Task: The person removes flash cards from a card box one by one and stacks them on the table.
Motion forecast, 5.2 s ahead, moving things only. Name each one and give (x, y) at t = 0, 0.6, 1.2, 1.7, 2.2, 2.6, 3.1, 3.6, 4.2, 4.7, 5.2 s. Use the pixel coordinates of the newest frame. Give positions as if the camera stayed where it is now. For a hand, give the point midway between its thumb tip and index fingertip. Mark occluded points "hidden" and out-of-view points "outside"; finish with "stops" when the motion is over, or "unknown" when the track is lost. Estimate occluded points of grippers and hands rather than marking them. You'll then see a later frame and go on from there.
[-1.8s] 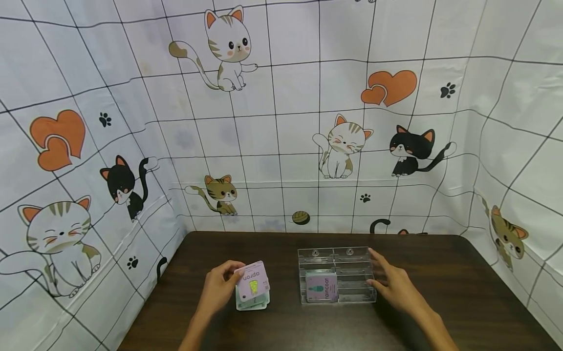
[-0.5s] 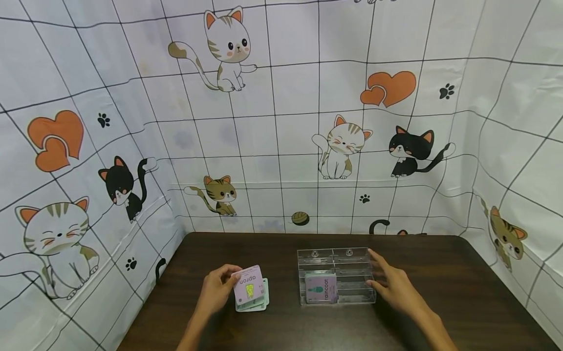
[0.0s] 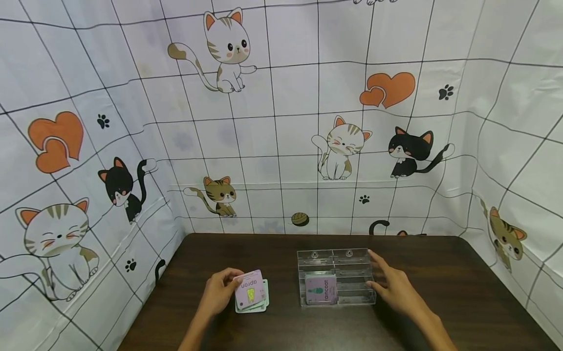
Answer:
left hand: (245, 277) (245, 278) (244, 277) (246, 275) (246, 273) (245, 271) (250, 270) (261, 271) (273, 271) (284, 272) (291, 274)

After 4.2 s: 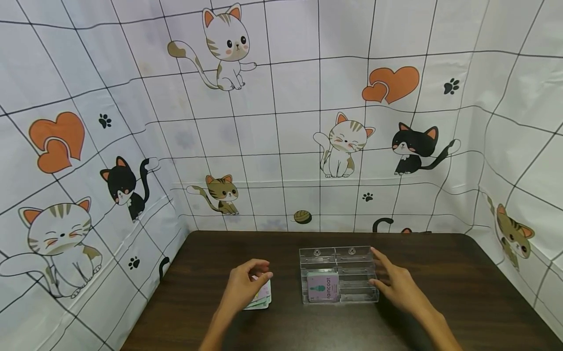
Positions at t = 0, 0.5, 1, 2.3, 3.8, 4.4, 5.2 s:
purple raincoat flash card: (323, 288) (323, 288) (323, 288) (323, 288) (323, 287) (320, 282) (314, 275)
left hand: (274, 269) (285, 270) (293, 272) (311, 275) (314, 279) (312, 271) (306, 263)

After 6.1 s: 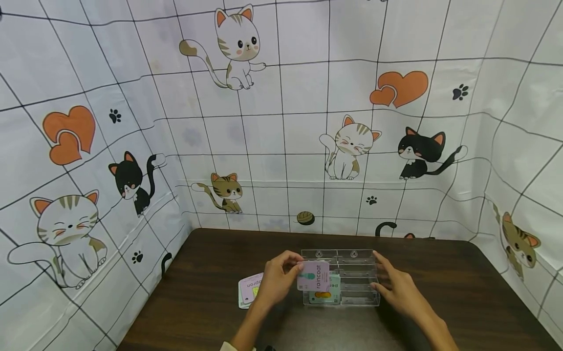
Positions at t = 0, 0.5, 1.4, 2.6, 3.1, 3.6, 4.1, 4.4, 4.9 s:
purple raincoat flash card: (313, 276) (306, 276) (295, 278) (279, 278) (272, 280) (268, 280) (259, 282) (257, 280) (254, 283)
left hand: (306, 263) (300, 263) (288, 264) (273, 266) (265, 268) (261, 268) (253, 269) (250, 269) (248, 270)

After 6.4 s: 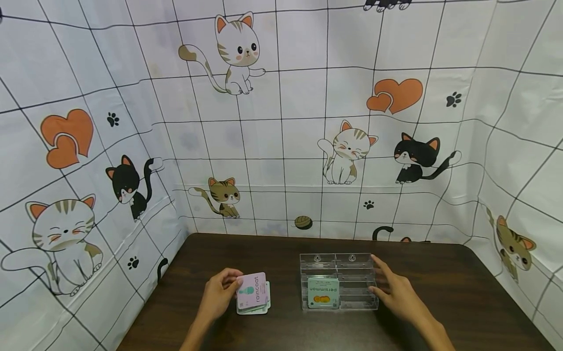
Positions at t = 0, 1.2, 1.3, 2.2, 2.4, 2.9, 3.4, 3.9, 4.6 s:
left hand: (245, 278) (245, 279) (245, 279) (252, 278) (255, 279) (266, 279) (275, 278) (285, 277) (295, 277)

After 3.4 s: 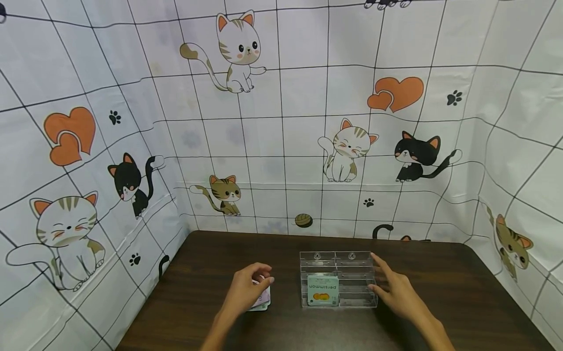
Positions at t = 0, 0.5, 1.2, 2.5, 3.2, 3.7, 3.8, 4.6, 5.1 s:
left hand: (275, 275) (285, 274) (295, 274) (311, 274) (316, 276) stops

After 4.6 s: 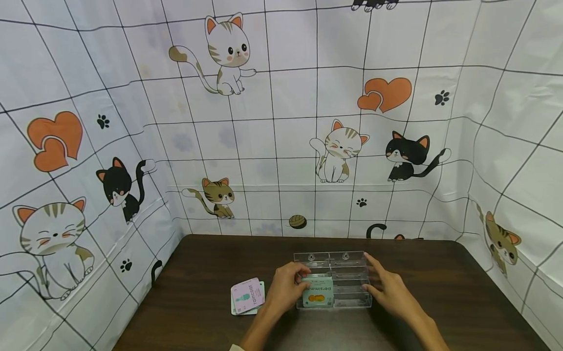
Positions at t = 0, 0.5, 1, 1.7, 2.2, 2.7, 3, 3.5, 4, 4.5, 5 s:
green persimmon flash card: (318, 292) (318, 289) (313, 288) (312, 286) (312, 282) (309, 284) (304, 283) (298, 283) (291, 282) (283, 282) (275, 282)
left hand: (313, 278) (311, 276) (310, 273) (308, 270) (308, 268) (304, 268) (299, 268) (292, 268) (285, 267) (277, 268) (269, 268)

